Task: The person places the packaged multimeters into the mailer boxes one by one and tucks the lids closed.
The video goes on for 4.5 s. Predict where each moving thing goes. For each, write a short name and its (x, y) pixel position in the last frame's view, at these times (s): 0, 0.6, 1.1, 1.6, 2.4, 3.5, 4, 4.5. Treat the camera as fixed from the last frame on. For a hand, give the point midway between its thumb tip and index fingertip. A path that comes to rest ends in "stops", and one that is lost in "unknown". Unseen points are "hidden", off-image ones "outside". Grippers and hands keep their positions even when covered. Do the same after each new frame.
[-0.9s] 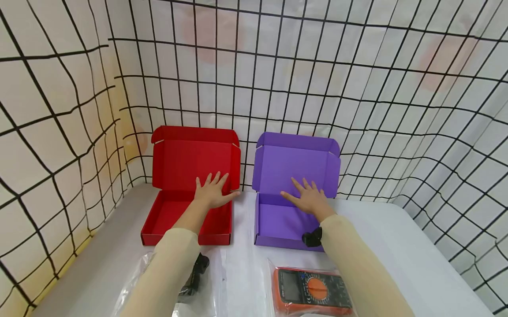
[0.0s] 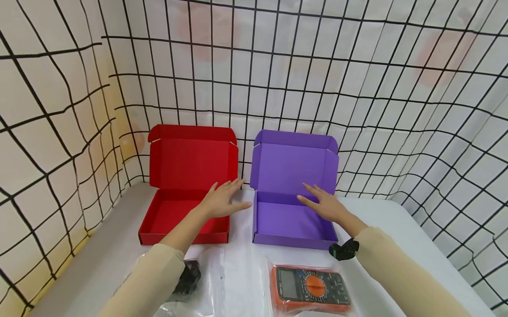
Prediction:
left hand: (251, 191) (274, 213) (291, 230) (302, 253) (313, 282) (308, 293) (307, 298) (308, 298)
right hand: (305, 190) (316, 199) (328, 207) (335, 214) (334, 217) (331, 221) stops

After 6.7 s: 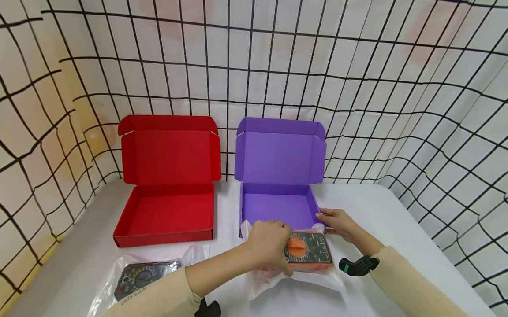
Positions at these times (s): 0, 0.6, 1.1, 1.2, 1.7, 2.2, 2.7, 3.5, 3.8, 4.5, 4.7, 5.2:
orange multimeter in clear plastic bag: (292, 250) (290, 234) (286, 215) (285, 212) (283, 202) (282, 200) (282, 201) (281, 204) stops
left hand: (291, 256) (289, 240) (286, 223) (286, 219) (283, 208) (283, 206) (284, 206) (284, 208) (283, 208) (283, 204) (281, 200) (256, 161)
right hand: (320, 213) (321, 213) (321, 213) (321, 213) (323, 213) (321, 212) (320, 212) (320, 212) (320, 212) (320, 211) (320, 212) (327, 192)

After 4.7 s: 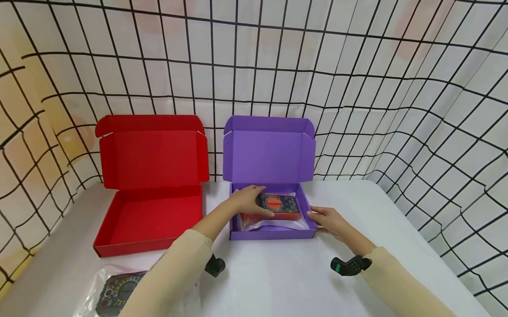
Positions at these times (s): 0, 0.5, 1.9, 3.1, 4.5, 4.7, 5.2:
left hand: (272, 200) (245, 161) (237, 153) (232, 161) (233, 170) stops
right hand: (311, 210) (318, 190) (322, 162) (322, 170) (323, 176) (323, 178) (323, 181)

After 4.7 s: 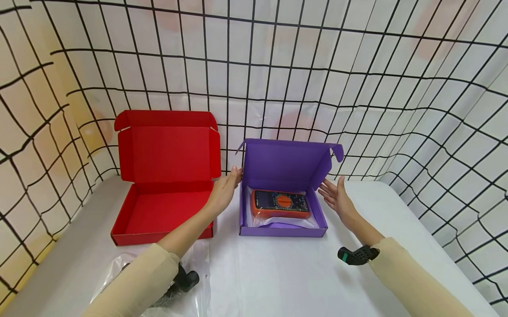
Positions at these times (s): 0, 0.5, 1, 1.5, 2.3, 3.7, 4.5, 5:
purple mailer box: (284, 189) (285, 191) (285, 192) (285, 192) (284, 195) (284, 207) stops
left hand: (244, 168) (243, 169) (244, 170) (246, 170) (241, 173) (247, 199) (247, 209) (248, 217)
right hand: (334, 178) (334, 180) (335, 181) (335, 181) (336, 184) (332, 202) (327, 209) (327, 216)

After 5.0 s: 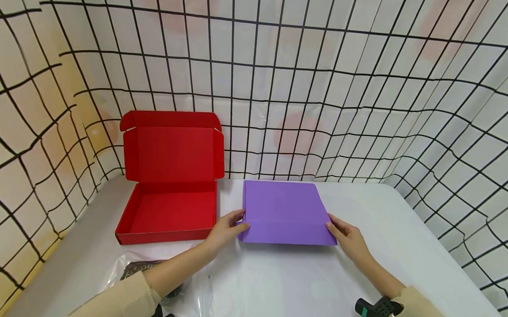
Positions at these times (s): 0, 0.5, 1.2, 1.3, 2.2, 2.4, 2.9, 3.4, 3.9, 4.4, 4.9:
left hand: (251, 218) (250, 227) (251, 232) (251, 233) (249, 236) (248, 234) (251, 210) (251, 205) stops
right hand: (331, 217) (333, 224) (335, 230) (336, 230) (334, 231) (333, 232) (332, 220) (324, 222) (323, 227) stops

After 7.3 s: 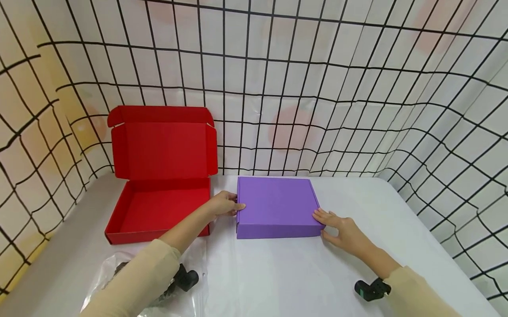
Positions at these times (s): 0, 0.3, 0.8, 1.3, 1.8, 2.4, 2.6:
left hand: (245, 201) (245, 201) (245, 201) (245, 201) (244, 199) (250, 214) (249, 214)
right hand: (321, 223) (320, 223) (318, 221) (318, 203) stops

